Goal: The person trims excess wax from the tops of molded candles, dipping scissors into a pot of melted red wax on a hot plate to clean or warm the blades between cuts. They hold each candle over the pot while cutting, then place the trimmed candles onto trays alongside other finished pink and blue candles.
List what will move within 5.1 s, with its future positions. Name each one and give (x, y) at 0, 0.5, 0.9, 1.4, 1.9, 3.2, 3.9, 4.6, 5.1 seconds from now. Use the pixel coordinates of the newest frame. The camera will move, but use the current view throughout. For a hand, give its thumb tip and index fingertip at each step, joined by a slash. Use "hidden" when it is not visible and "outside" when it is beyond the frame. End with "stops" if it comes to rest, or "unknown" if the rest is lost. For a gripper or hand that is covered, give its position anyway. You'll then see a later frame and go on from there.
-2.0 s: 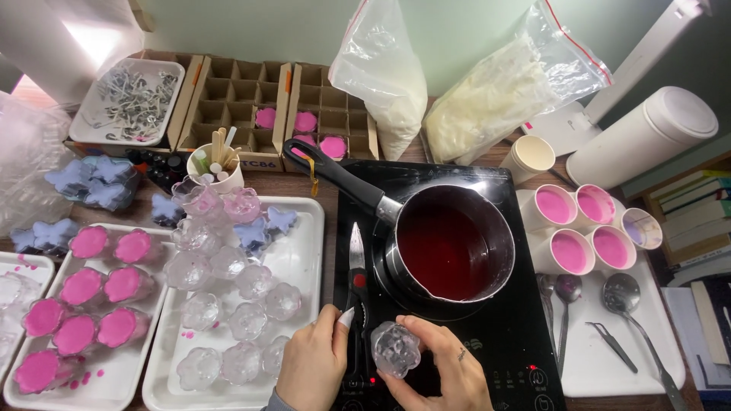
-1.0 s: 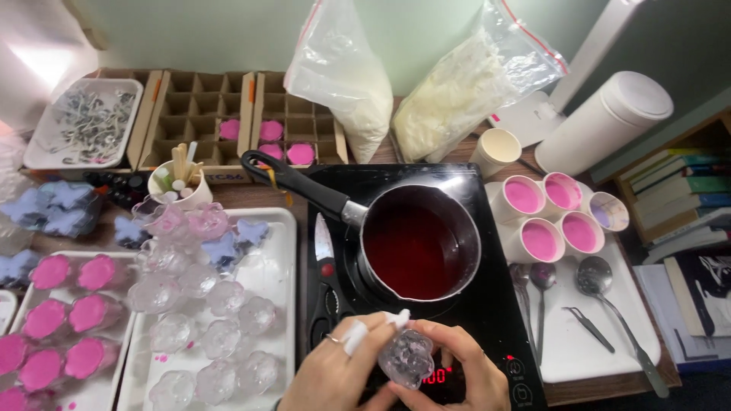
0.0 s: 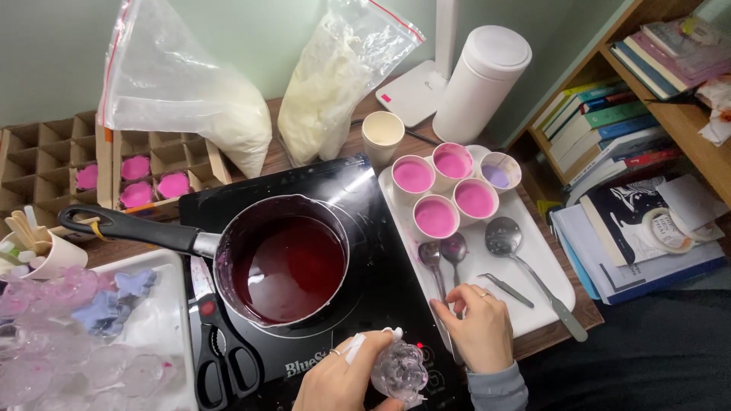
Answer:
long metal spoon: (442, 292) (446, 287) (444, 287) (472, 297) (359, 309) (321, 276) (338, 283) (323, 303) (308, 301)
clear flower-shaped cup: (400, 371) (405, 362) (426, 361) (389, 350) (227, 307) (232, 249) (241, 234) (248, 235) (252, 249)
left hand: (410, 396)/(389, 334) (403, 395)/(392, 328) (423, 390)/(415, 325) (392, 382)/(377, 316) (241, 322)/(218, 268) (224, 242)/(233, 217) (244, 248)/(257, 220) (246, 241)/(250, 215) (236, 246)/(250, 220)
right hand: (435, 303)/(453, 305) (444, 297)/(451, 302) (448, 296)/(450, 298) (481, 320)/(472, 318) (376, 334)/(372, 313) (331, 293)/(334, 283) (358, 298)/(361, 296) (338, 333)/(337, 326) (323, 323)/(319, 314)

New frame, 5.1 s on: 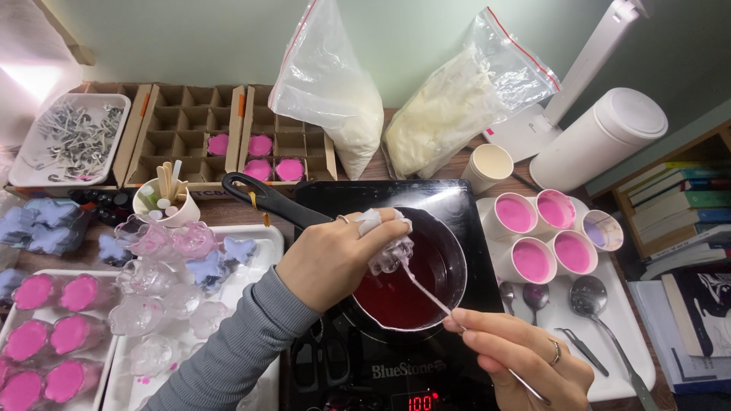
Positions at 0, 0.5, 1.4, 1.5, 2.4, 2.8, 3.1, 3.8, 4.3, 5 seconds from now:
long metal spoon: (451, 316) (455, 319) (466, 319) (472, 317) (488, 324) (487, 317) (468, 326) (466, 320) (451, 329) (449, 328)
clear flower-shaped cup: (391, 251) (392, 262) (396, 261) (397, 261) (390, 256) (387, 251) (388, 248) (389, 259) (390, 262) (394, 267)
left hand: (373, 244)/(397, 223) (381, 253)/(407, 237) (399, 273)/(411, 229) (400, 274)/(411, 228) (370, 259)/(395, 224) (376, 250)/(392, 220) (371, 245)/(388, 212) (384, 262)/(400, 226) (368, 267)/(399, 230) (382, 274)/(406, 238)
right hand: (484, 345)/(469, 333) (495, 345)/(480, 336) (524, 335)/(501, 326) (533, 331)/(504, 322) (558, 347)/(532, 338) (562, 357)/(539, 345) (517, 368)/(514, 365) (508, 365)/(509, 363) (497, 365)/(496, 366) (496, 359)/(488, 361)

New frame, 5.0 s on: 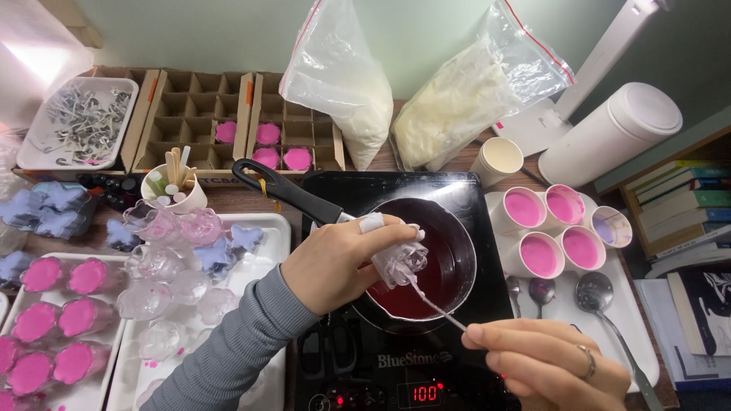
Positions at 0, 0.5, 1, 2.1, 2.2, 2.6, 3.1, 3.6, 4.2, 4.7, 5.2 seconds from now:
long metal spoon: (456, 323) (453, 331) (451, 330) (447, 337) (455, 327) (512, 326) (448, 352) (328, 363) (311, 338) (320, 331) (322, 324)
clear flower-shaped cup: (400, 260) (392, 262) (399, 251) (395, 242) (390, 242) (374, 267) (304, 335) (122, 379) (83, 375) (113, 343) (63, 349)
left hand: (387, 267)/(413, 231) (380, 256)/(410, 235) (391, 245)/(413, 218) (384, 231)/(399, 203) (378, 233)/(393, 202) (384, 279)/(381, 221) (337, 346)/(312, 286) (196, 373)/(144, 336) (164, 364)/(116, 335) (181, 344)/(130, 316) (233, 351)/(201, 320)
right hand: (503, 356)/(495, 358) (490, 361)/(494, 367) (473, 367)/(481, 371) (471, 375)/(477, 376) (478, 372)/(486, 370) (617, 371)/(586, 353) (546, 384)/(500, 363) (391, 380)/(365, 367) (348, 340)/(334, 333) (357, 333)/(343, 324) (369, 330)/(350, 322)

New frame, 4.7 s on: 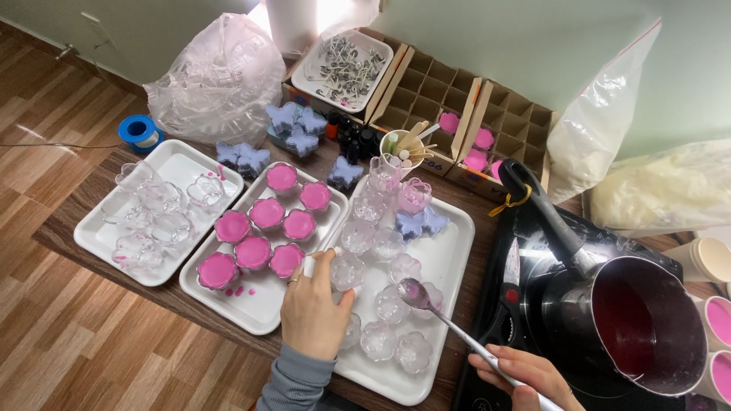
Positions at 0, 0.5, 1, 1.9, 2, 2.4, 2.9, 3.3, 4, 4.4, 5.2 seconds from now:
long metal spoon: (477, 347) (482, 342) (488, 339) (485, 335) (486, 338) (487, 332) (489, 328) (490, 324) (501, 325) (502, 324) (497, 327)
clear flower-shaped cup: (392, 304) (392, 304) (395, 300) (368, 199) stops
clear flower-shaped cup: (404, 269) (404, 269) (404, 269) (404, 269) (404, 269) (405, 269) (408, 272) (368, 233) (357, 232) stops
clear flower-shaped cup: (428, 299) (428, 299) (428, 299) (428, 299) (428, 299) (428, 299) (428, 299) (428, 299) (428, 299) (427, 306) (342, 268)
left hand: (352, 294)/(329, 250) (400, 325)/(382, 283) (408, 321)/(382, 291) (376, 215)/(351, 184) (379, 215)/(354, 180) (395, 267)/(401, 258) (395, 278)/(407, 258) (373, 257)/(357, 209) (416, 304)/(401, 258) (423, 325)/(416, 295) (349, 290)/(330, 242)
right hand: (524, 370)/(504, 353) (539, 374)/(513, 355) (548, 384)/(523, 358) (535, 366)/(515, 352) (532, 363)/(511, 353) (540, 367)/(519, 354) (551, 384)/(530, 356) (543, 363)/(523, 348) (557, 372)/(542, 353) (548, 382)/(545, 360) (551, 364)/(528, 348)

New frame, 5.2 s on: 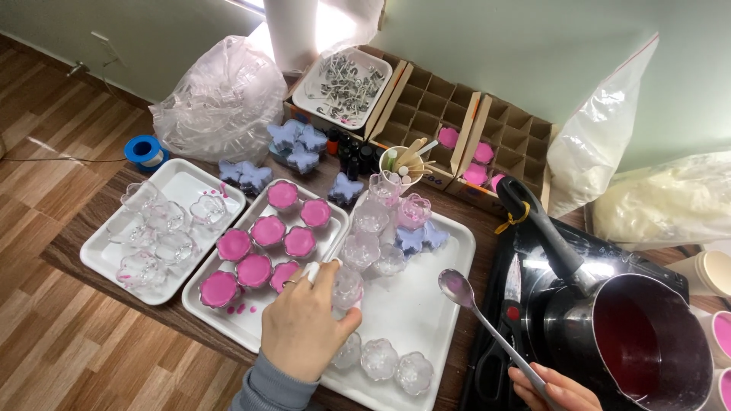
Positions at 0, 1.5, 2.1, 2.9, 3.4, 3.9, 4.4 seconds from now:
long metal spoon: (503, 342) (493, 346) stops
clear flower-shaped cup: (379, 358) (383, 301) (387, 294) stops
clear flower-shaped cup: (346, 349) (346, 349) (345, 335) (365, 330) (371, 326) stops
clear flower-shaped cup: (415, 373) (415, 373) (415, 373) (415, 373) (402, 373) (336, 333) hidden
left hand: (353, 309)/(334, 260) (396, 316)/(399, 291) (354, 354)/(361, 320) (355, 350)/(358, 306) (397, 400)/(404, 353) (345, 358)/(328, 300) (369, 313)/(353, 263)

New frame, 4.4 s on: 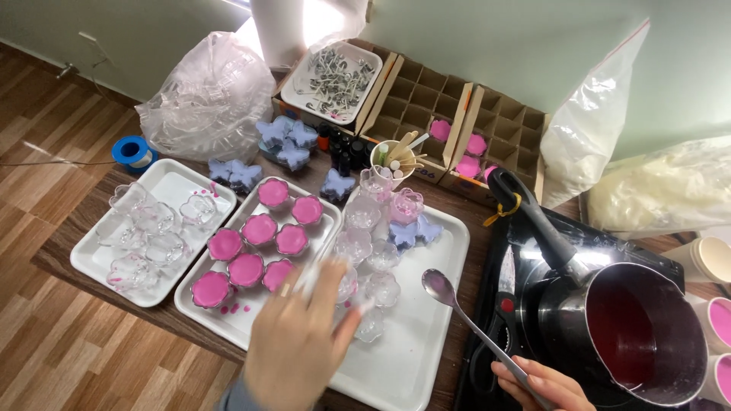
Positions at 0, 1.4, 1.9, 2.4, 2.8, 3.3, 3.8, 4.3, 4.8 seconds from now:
long metal spoon: (484, 338) (493, 338) (538, 359) (628, 403) outside outside outside outside outside
pink-stained clear flower cup: (405, 205) (429, 205) (473, 277) (653, 314) (689, 332) (665, 326) (653, 326) (640, 317) (639, 321)
left hand: (359, 312)/(342, 261) (419, 227)/(440, 176) (456, 299)/(485, 250) (609, 310)/(688, 299) (653, 328)/(727, 335) (646, 322)/(691, 328) (645, 319)/(672, 317) (617, 303)/(646, 300) (617, 307)/(653, 308)

